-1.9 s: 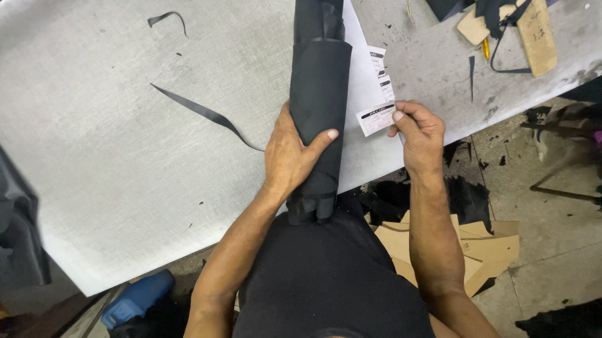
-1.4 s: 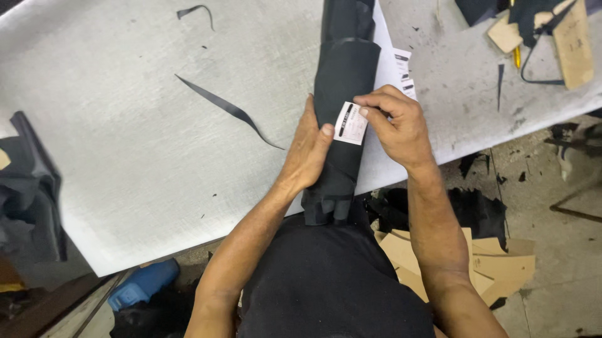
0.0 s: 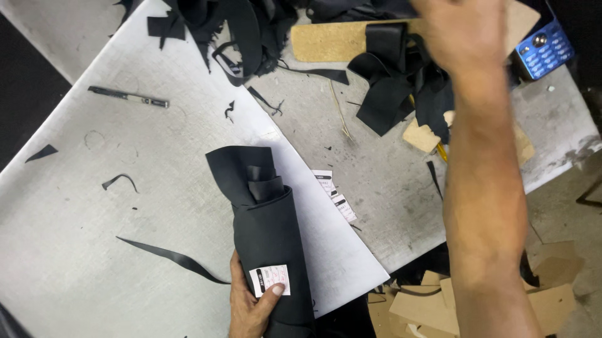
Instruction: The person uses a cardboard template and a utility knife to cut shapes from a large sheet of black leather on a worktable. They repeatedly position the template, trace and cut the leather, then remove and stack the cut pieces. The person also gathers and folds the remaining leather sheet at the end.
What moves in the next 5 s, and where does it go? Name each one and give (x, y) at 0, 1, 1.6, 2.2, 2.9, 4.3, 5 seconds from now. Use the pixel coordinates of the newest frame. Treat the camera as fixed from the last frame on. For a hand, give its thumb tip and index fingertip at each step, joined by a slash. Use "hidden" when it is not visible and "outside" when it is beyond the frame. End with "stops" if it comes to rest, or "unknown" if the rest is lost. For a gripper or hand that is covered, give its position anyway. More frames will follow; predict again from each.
rolled black leather bundle: (268, 239) (244, 236) (235, 237) (241, 237) outside outside (175, 310)
white paper label: (270, 280) (238, 286) (231, 281) (232, 264) hidden (207, 320) (176, 320)
V-shaped black leather scrap: hidden (373, 141) (304, 201) stops
slim pointed leather offcut: (174, 257) (174, 257) (174, 257) (174, 257) (174, 257) (267, 208) (252, 222)
broad black leather scrap: hidden outside outside (451, 98) (324, 197) stops
long ragged leather scrap with tapered tail: (246, 36) (246, 36) (246, 36) (246, 36) (186, 27) hidden (250, 85)
left hand: (280, 280)/(246, 242) (244, 286)/(253, 239) (231, 273)/(251, 230) (232, 272)/(253, 233) (165, 331)/(193, 314) outside/(216, 301) (179, 333)/(195, 297)
right hand: outside/(427, 2) (329, 196)/(323, 175) outside (386, 190)/(384, 181) (205, 105)/(183, 79) (282, 242)/(285, 238) (271, 299)/(268, 288)

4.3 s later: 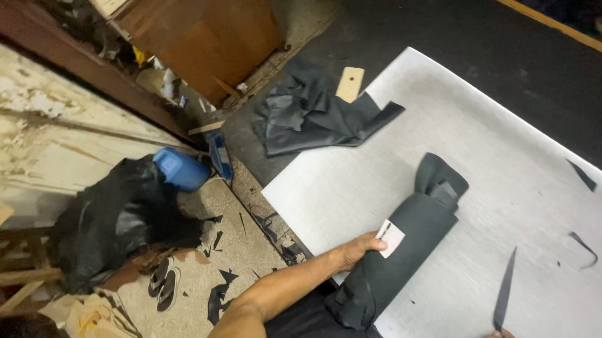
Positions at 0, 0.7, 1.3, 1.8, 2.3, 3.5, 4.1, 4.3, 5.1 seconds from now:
rolled black leather bundle: (403, 239) (362, 184) (417, 64) (420, 101) (427, 102) (377, 124) stops
white paper label: (389, 238) (375, 198) (461, 147) (477, 168) hidden hidden hidden hidden hidden
V-shaped black leather scrap: outside outside outside outside outside (557, 324) stops
slim pointed leather offcut: (505, 289) (487, 274) (461, 258) stops
long ragged leather scrap with tapered tail: hidden outside outside outside outside outside outside outside (554, 325)
left hand: (386, 245)/(402, 241) (376, 211)/(386, 208) (452, 157)/(461, 116) (459, 170)/(490, 129) (472, 167)/(509, 143) (486, 235)/(507, 234) outside outside (388, 235)/(382, 216)
right hand: (497, 318)/(499, 319) outside outside outside outside outside outside outside outside

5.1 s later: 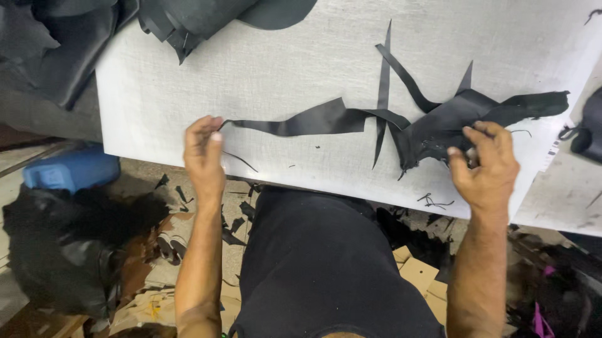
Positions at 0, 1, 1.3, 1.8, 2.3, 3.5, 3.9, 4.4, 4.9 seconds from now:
long ragged leather scrap with tapered tail: (409, 127) (415, 101) (351, 84) (382, 88) (384, 101) (308, 101) (311, 102) (320, 104) (331, 94)
metal utility knife: (472, 155) (530, 56) (462, 70) (439, 112) (472, 101) (264, 110) (252, 117) (282, 121) (351, 117)
left hand: (223, 135)/(211, 117) (246, 145)/(245, 150) (189, 123)/(176, 125) (201, 116)/(183, 109) (334, 158)/(335, 103) (121, 139)/(113, 130) (162, 126)/(151, 126) (163, 127)/(158, 126) (164, 126)/(158, 125)
right hand: (451, 143)/(468, 128) (476, 76)/(484, 76) (434, 86)/(448, 74) (421, 117)/(433, 102) (440, 119)/(444, 117) (229, 122)/(214, 111) (199, 127)/(179, 116) (220, 131)/(202, 115) (300, 127)/(281, 113)

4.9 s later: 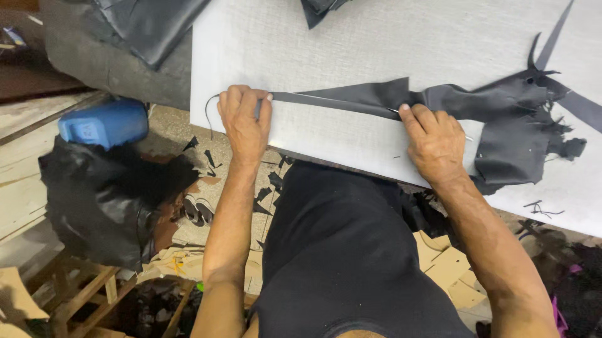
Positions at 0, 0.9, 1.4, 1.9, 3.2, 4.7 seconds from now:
rolled black leather bundle: (323, 9) (323, 9) (323, 9) outside (369, 34) (501, 85)
white paper label: hidden hidden hidden hidden outside (463, 138)
long ragged leather scrap with tapered tail: (461, 101) (512, 118) (527, 149) hidden hidden hidden
metal utility knife: (435, 124) (463, 138) (463, 138) (463, 138) (463, 138) hidden
narrow black leather strap: (334, 103) (460, 144) outside hidden outside outside
left hand: (270, 99)/(266, 97) (377, 124)/(375, 118) (571, 122)/(575, 115) outside (380, 75)/(334, 41) (485, 143)/(477, 95)
right hand: (421, 130)/(409, 111) (459, 172)/(454, 169) (542, 139)/(574, 119) outside outside (532, 80)/(524, 69)

